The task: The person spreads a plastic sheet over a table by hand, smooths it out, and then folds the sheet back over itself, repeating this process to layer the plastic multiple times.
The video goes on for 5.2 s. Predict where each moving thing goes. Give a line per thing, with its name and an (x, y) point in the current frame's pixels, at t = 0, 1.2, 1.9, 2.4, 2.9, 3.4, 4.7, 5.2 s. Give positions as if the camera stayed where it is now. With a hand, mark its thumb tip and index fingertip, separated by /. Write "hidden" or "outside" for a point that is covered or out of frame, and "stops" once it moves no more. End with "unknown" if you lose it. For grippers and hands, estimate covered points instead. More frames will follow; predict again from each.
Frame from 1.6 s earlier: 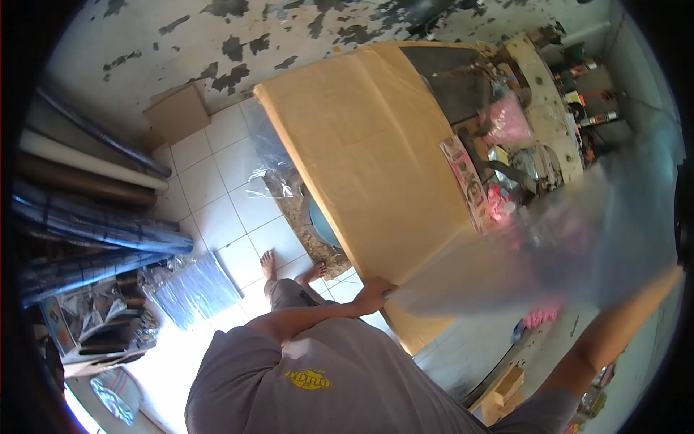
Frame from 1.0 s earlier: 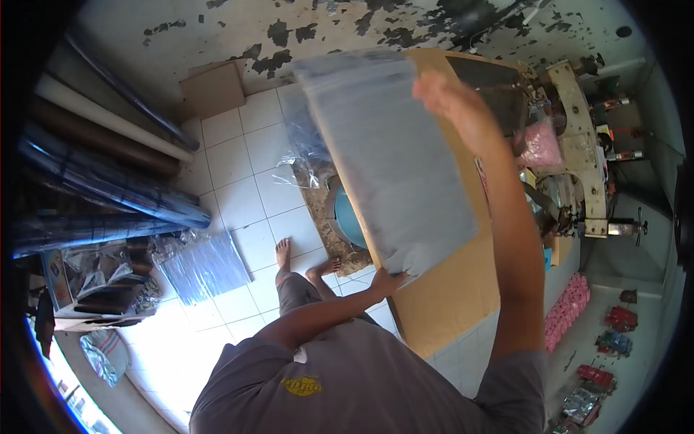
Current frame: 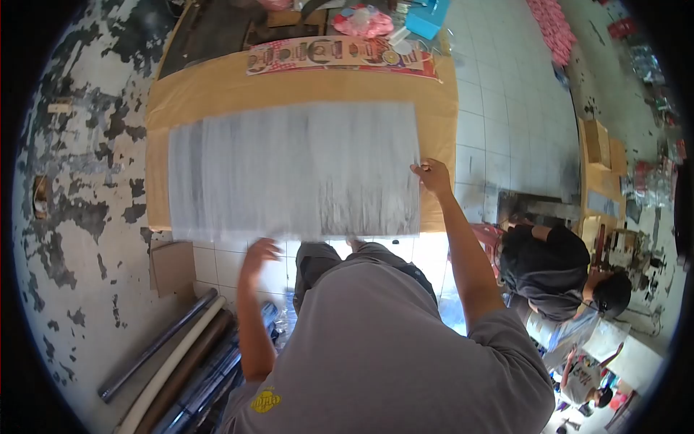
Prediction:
stack of translucent plastic sheets: (295, 171) (291, 173) (286, 168) (263, 174) (284, 168) (283, 166) (276, 158) (270, 164)
left hand: (268, 246)/(275, 242) (175, 206)/(168, 195) (173, 199)/(171, 207) (126, 197)/(130, 194) (169, 185)/(169, 185) (168, 185)/(165, 189) (270, 127)/(259, 102) (227, 126)/(213, 107)
right hand: (412, 168)/(418, 168) (406, 244)/(420, 222) (413, 229)/(423, 214) (431, 234)/(443, 229) (414, 230)/(419, 217) (411, 228)/(413, 223) (374, 158)/(393, 140) unknown

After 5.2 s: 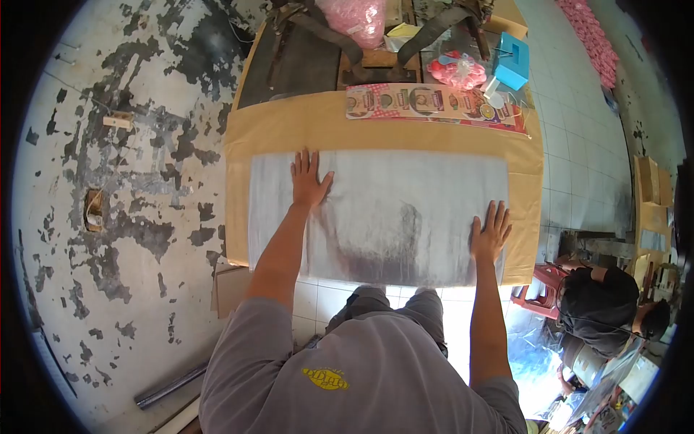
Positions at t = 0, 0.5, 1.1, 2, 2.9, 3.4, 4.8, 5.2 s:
stack of translucent plastic sheets: (377, 217) (369, 217) (367, 215) (358, 211) (360, 213) (363, 210) (401, 224) (416, 224)
left hand: (331, 173)/(314, 151) (293, 180)/(271, 163) (282, 181)/(261, 165) (251, 163)/(256, 167) (281, 183)/(259, 168) (275, 185)/(256, 167) (348, 266)/(329, 247) (368, 278)/(349, 262)

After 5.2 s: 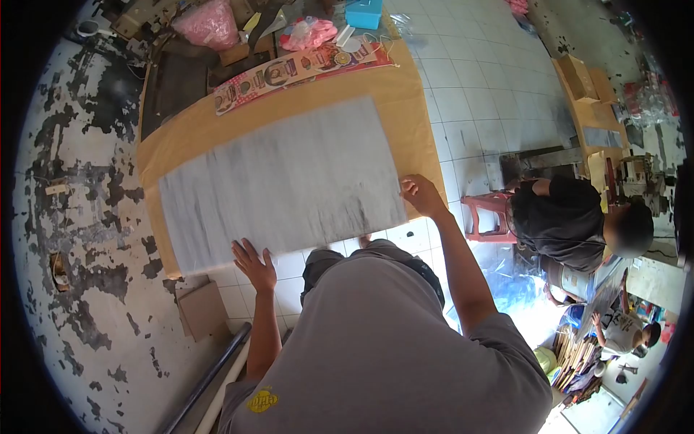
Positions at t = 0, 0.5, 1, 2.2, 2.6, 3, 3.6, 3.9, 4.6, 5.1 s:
stack of translucent plastic sheets: (284, 184) (277, 190) (278, 190) (398, 145) (171, 175) (216, 220) (235, 221) (252, 208) (278, 197) (252, 197)
left hand: (265, 249)/(243, 239) (266, 250)/(243, 241) (253, 254)/(228, 246) (339, 243)/(320, 229) (349, 233)/(332, 218) (321, 221)/(316, 217) (332, 221)/(342, 221) (345, 249)/(358, 250) (182, 217)/(179, 215) (159, 219)/(157, 217)
right hand: (403, 192)/(405, 180) (379, 157)/(387, 160) (385, 135)/(383, 129) unknown

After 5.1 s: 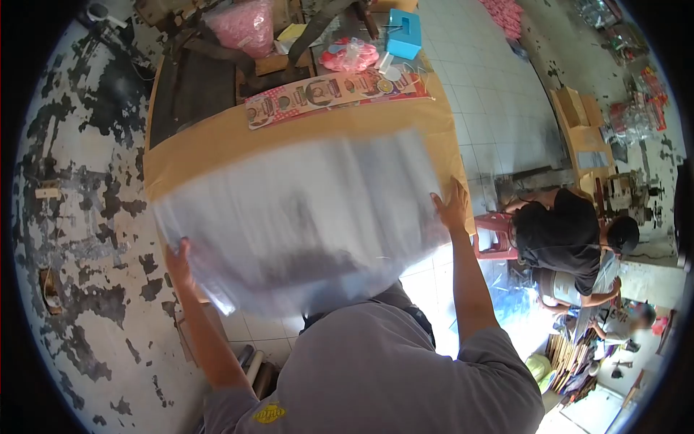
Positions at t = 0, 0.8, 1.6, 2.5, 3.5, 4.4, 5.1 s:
stack of translucent plastic sheets: (307, 222) (324, 222) (346, 211) (333, 210) (344, 202) (334, 204) (313, 217)
left hand: (183, 242)/(179, 238) (198, 239)/(192, 233) (201, 237)/(197, 231) (205, 234)/(196, 234) unknown
right hand: (436, 195)/(453, 177) (441, 248)/(452, 229) (486, 222)/(495, 202) (460, 233)/(466, 212) (421, 130)/(413, 114) (410, 140)/(408, 118) (402, 147)/(406, 122)

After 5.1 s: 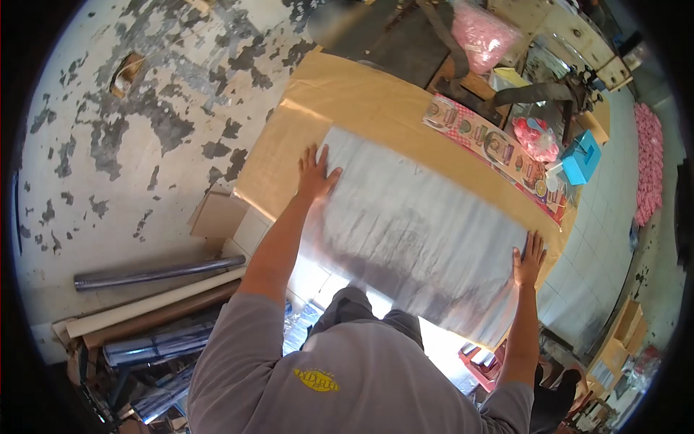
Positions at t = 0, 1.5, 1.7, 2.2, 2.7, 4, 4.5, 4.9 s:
stack of translucent plastic sheets: (412, 237) (541, 360) (563, 376) (372, 203) (304, 204) (369, 221) (439, 268) (439, 269)
left hand: (339, 170)/(324, 146) (408, 325)/(420, 281) (410, 324)/(423, 293) (412, 307)/(402, 294) (400, 286)/(394, 285) (430, 309)/(434, 313) (366, 241)/(347, 218) (363, 232)/(343, 208)

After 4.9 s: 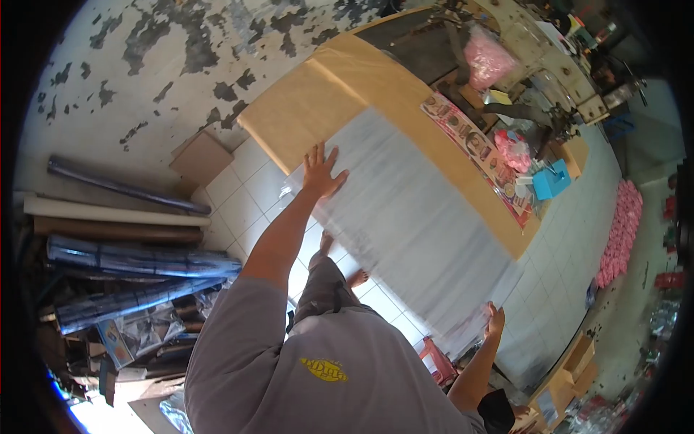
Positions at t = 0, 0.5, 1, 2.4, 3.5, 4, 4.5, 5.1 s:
stack of translucent plastic sheets: (407, 228) (404, 227) (415, 236) (315, 120) (333, 144) (367, 179) (411, 213) (403, 204)
left hand: (347, 172)/(336, 147) (343, 174)/(329, 146) (302, 224)/(298, 181) (372, 239)/(369, 238) (384, 252)/(375, 260) (401, 282)/(401, 294) (339, 172)/(333, 151) (337, 151)/(333, 127)
right hand: (492, 302)/(494, 301) (495, 302)/(492, 302) (518, 305)/(517, 299) outside (420, 202)/(435, 194) (448, 242)/(447, 242) (490, 278)/(511, 279) (476, 258)/(494, 253)

